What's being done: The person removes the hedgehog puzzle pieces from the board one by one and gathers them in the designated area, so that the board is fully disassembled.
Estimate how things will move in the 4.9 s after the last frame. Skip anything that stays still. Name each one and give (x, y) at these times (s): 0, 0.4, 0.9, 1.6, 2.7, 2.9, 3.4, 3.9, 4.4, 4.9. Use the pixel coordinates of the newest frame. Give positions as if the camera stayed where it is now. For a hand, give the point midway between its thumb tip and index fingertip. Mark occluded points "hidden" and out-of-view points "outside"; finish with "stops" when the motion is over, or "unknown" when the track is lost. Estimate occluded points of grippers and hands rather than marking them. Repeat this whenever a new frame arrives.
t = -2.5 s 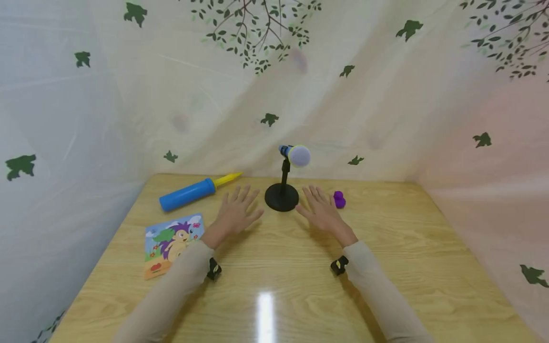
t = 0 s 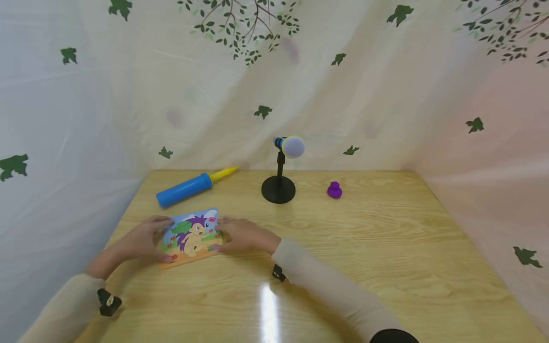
hedgehog puzzle board: (190, 237) (214, 233) (237, 229) (264, 228) (283, 226) stops
puzzle piece with white cloud and pink butterfly: (208, 218) (230, 215) (253, 212) (280, 213) (298, 211) stops
puzzle piece with purple spikes and green leaves: (191, 222) (214, 218) (237, 215) (264, 213) (282, 211) stops
puzzle piece with blue sky and green treetop: (176, 227) (198, 223) (223, 217) (250, 212) (267, 207) stops
puzzle piece with hedgehog face and flowers: (208, 231) (231, 227) (253, 224) (280, 224) (298, 223) stops
left hand: (177, 239) (198, 235) unknown
right hand: (215, 238) (239, 236) (262, 235) (288, 235) (295, 215) (291, 214) stops

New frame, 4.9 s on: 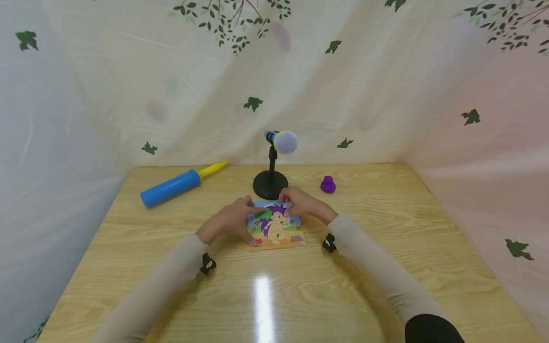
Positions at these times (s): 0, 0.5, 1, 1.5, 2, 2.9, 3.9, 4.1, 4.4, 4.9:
puzzle piece with white cloud and pink butterfly: (288, 207) (288, 207) (288, 207) (289, 206) (289, 206) (290, 205) (320, 199) (336, 201) (356, 203) (361, 204)
left hand: (264, 226) (263, 226) (263, 226) (268, 228) (281, 233) stops
right hand: (282, 209) (282, 209) (283, 207) (283, 208) (284, 208) (288, 206) (321, 198) (337, 200) (357, 201) (362, 204)

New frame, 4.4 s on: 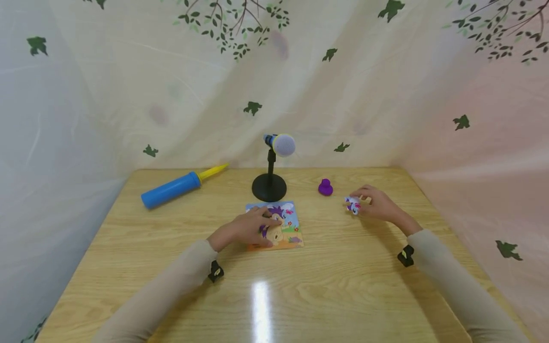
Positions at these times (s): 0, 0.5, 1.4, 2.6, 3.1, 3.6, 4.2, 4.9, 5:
right hand: (354, 203) (358, 206) (327, 196) (279, 212) stops

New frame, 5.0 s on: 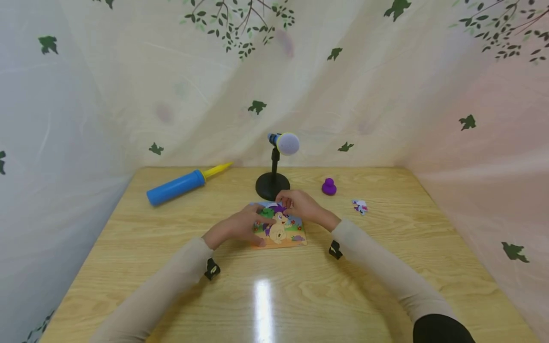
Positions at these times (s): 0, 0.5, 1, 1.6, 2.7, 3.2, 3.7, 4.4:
puzzle piece with purple spikes and green leaves: (274, 208) (275, 207) (276, 208) (276, 209) (304, 199) (341, 196) (345, 202) (338, 204)
right hand: (282, 208) (282, 207) (284, 210) (282, 212) (305, 200) (342, 197) (345, 202) (339, 205)

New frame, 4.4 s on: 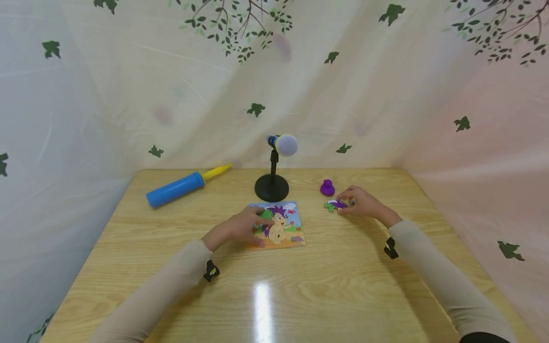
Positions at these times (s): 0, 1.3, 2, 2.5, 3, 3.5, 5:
left hand: (271, 233) (269, 233) (259, 234) stops
right hand: (338, 206) (326, 201) (273, 214) (266, 214) (266, 214) (266, 212) (262, 210)

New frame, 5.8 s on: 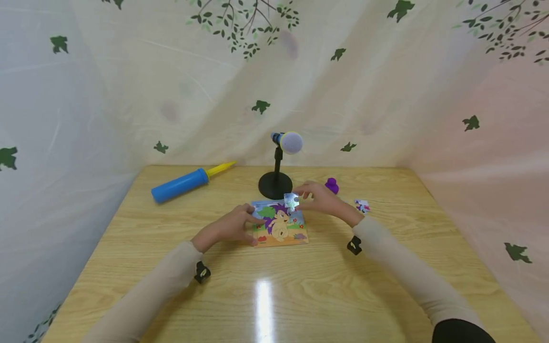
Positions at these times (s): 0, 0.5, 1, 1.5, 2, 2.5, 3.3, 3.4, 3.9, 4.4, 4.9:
puzzle piece with blue sky and green treetop: (292, 202) (318, 204) (317, 207) (315, 207) (314, 207) (316, 203) (316, 203) (316, 203) (316, 203) (316, 203) hidden
right hand: (295, 201) (321, 203) (320, 207) (318, 206) (317, 206) (312, 202) (293, 221) stops

